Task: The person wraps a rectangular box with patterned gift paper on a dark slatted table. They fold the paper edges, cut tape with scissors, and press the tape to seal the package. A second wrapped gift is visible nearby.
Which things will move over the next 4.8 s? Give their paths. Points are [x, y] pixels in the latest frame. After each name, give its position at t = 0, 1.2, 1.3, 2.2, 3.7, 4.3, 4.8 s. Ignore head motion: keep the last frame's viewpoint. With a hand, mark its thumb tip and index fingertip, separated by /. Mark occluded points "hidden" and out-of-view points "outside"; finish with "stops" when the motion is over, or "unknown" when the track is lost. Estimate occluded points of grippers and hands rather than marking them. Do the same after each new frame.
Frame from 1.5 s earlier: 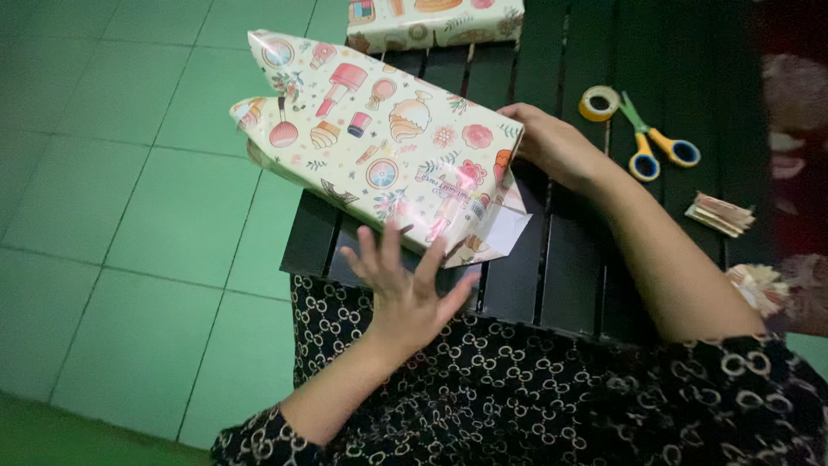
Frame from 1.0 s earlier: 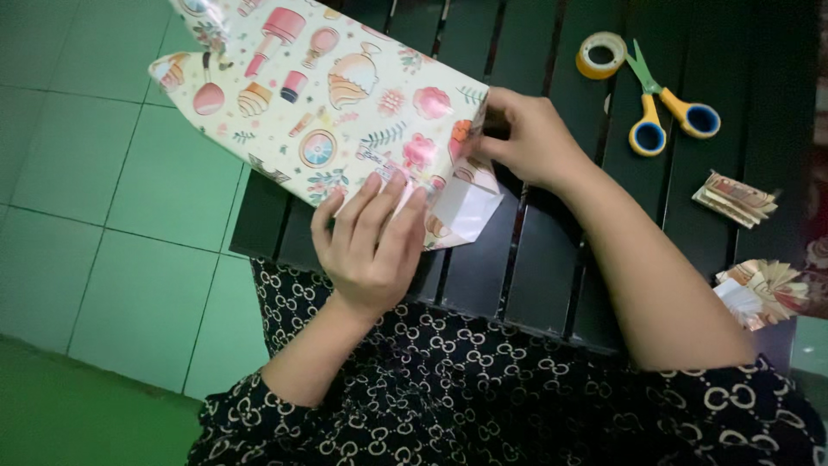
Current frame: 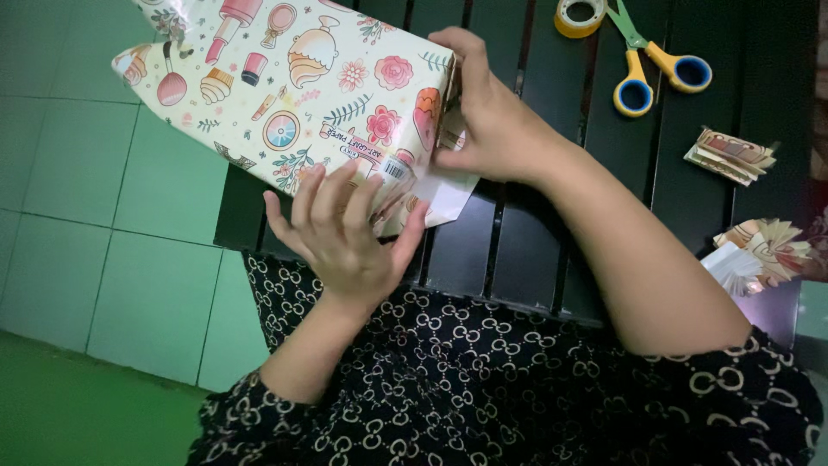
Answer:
large box partly wrapped in patterned paper: [304, 98] [306, 90] [306, 90] [233, 116] [217, 145] [222, 136] [222, 136]
yellow-handled scissors: [647, 58] [647, 58] [647, 58] [647, 1] [452, 26] [408, 125] hidden
yellow tape roll: [580, 14] [580, 14] [580, 14] [580, 14] [448, 58] [387, 158] hidden
left hand: [419, 203]/[375, 183] [405, 199]/[403, 181] [404, 194]/[407, 182] [429, 216]/[395, 144] [346, 183]/[288, 133] [424, 164]/[356, 128] [486, 168]/[457, 143]
right hand: [431, 152]/[440, 36] [427, 136]/[442, 42] [425, 137]/[439, 38] [668, 38]/[701, 19] [468, 56]/[482, 21] [418, 125]/[436, 80] [437, 134]/[456, 100]

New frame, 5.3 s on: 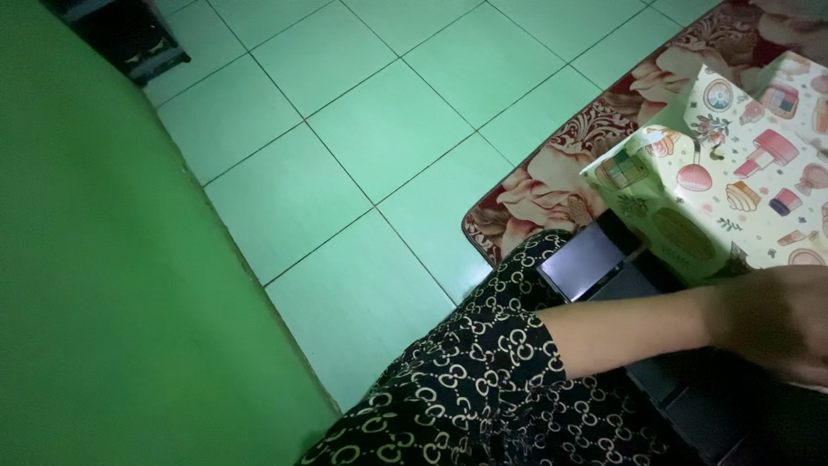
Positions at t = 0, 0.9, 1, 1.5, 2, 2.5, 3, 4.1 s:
right hand: [791, 293]/[824, 291] outside outside outside outside outside outside outside

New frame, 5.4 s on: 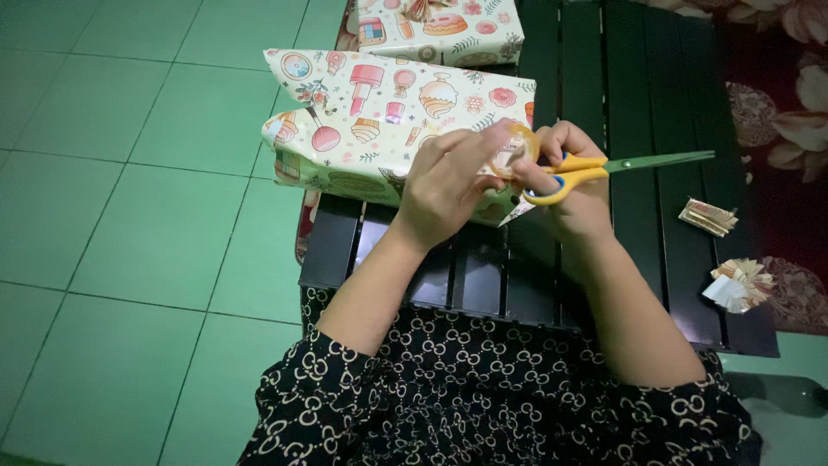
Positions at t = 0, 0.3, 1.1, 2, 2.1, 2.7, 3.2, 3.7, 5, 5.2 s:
yellow-handled scissors: [593, 168] [602, 161] [629, 164] [645, 160] [644, 161] [633, 165] [631, 172] [615, 176] [627, 169] [624, 169]
yellow tape roll: [514, 150] [516, 156] [543, 141] [553, 140] [556, 141] [542, 155] [547, 139] [551, 125] [546, 137] [550, 136]
left hand: [504, 175]/[493, 140] [511, 180]/[502, 148] [533, 162]/[536, 117] [546, 173]/[549, 97] [546, 173]/[553, 95] [535, 185]/[557, 119] [537, 164]/[552, 104] [537, 150]/[537, 121] [543, 159]/[542, 107] [532, 150]/[539, 113]
right hand: [517, 165]/[547, 162] [537, 158]/[561, 150] [564, 136]/[586, 149] [597, 139]/[593, 143] [603, 140]/[591, 142] [567, 143]/[582, 153] [561, 145]/[585, 153] [559, 144]/[574, 159] [560, 142]/[584, 152] [555, 149]/[579, 160]

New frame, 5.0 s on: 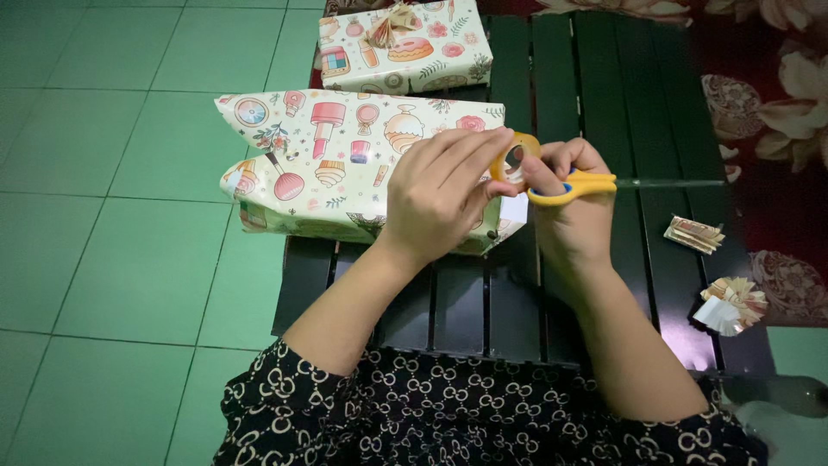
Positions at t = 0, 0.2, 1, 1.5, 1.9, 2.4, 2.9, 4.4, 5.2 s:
yellow-handled scissors: [600, 185] [598, 185] [599, 185] [592, 173] [599, 187] [612, 175] [615, 182] stops
yellow tape roll: [515, 160] [519, 159] [521, 160] [531, 196] [516, 169] [517, 176] stops
left hand: [513, 184]/[505, 134] [500, 176]/[502, 141] [514, 186]/[499, 154] [510, 207]/[530, 179] [499, 179]/[507, 145] [514, 208]/[503, 155] [512, 211]/[496, 168] [520, 221]/[502, 167] [497, 186]/[497, 167]
right hand: [531, 162]/[556, 170] [527, 169]/[553, 178] [528, 171]/[554, 176] [531, 172]/[538, 176] [528, 175]/[533, 156] [539, 166]/[542, 155] [537, 174]/[547, 167] stops

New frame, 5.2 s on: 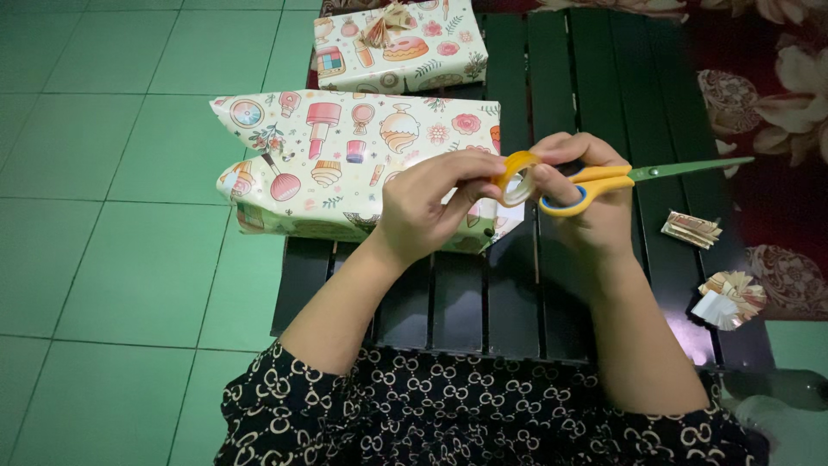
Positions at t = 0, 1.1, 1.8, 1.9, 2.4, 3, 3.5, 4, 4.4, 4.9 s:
yellow-handled scissors: [617, 179] [572, 185] [543, 173] [554, 169] [559, 170] [530, 180] [528, 174] [543, 146] [556, 150] [550, 182]
yellow tape roll: [517, 179] [491, 200] [468, 157] [465, 159] [477, 172] [480, 173] [480, 164] [483, 173] [485, 177] [487, 181]
left hand: [495, 184]/[496, 164] [481, 183]/[484, 174] [477, 181]/[454, 149] [474, 180]/[455, 149] [484, 188]/[469, 152] [484, 186]/[473, 152] [480, 186]/[482, 134] [474, 165]/[473, 153] [481, 174]/[482, 154] [483, 189]/[481, 155]
right hand: [537, 173]/[547, 163] [509, 183]/[512, 175] [553, 167]/[583, 143] [552, 163]/[581, 147] [588, 202]/[615, 156] [573, 209]/[590, 166] [568, 191]/[589, 158] [521, 177]/[571, 143] [536, 179]/[590, 135] [591, 207]/[606, 160]

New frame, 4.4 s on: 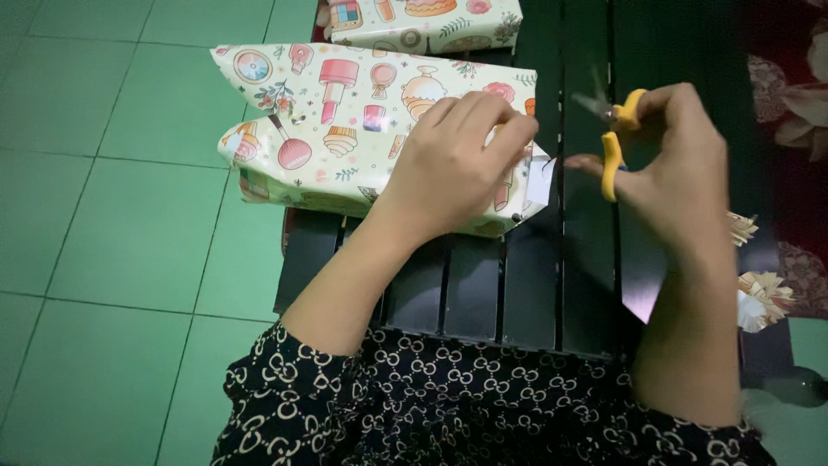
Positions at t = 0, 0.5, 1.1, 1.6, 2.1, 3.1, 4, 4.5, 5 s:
large box partly wrapped in patterned paper: [383, 137] [383, 137] [383, 137] [383, 137] [383, 137] [383, 137] [383, 137] [394, 148] [502, 173]
yellow-handled scissors: [613, 127] [596, 162] [585, 157] [668, 114] [651, 142] [684, 153] stops
yellow tape roll: [511, 154] [513, 159] [514, 161] [511, 152] [530, 171] [637, 165] stops
left hand: [517, 150]/[523, 127] [518, 167]/[521, 128] [519, 166]/[524, 132] [519, 171]/[527, 108] [544, 199]/[563, 117] [523, 164]/[540, 127] [513, 172]/[492, 91] [493, 253]/[458, 180] [442, 274]/[450, 216]
right hand: [572, 159]/[640, 113] [628, 193]/[652, 142] [621, 178]/[645, 142] [654, 176]/[726, 115] [654, 163]/[679, 146] [600, 134]/[621, 112] [591, 127]/[600, 110] [527, 117]/[558, 73] [551, 255]/[623, 208]

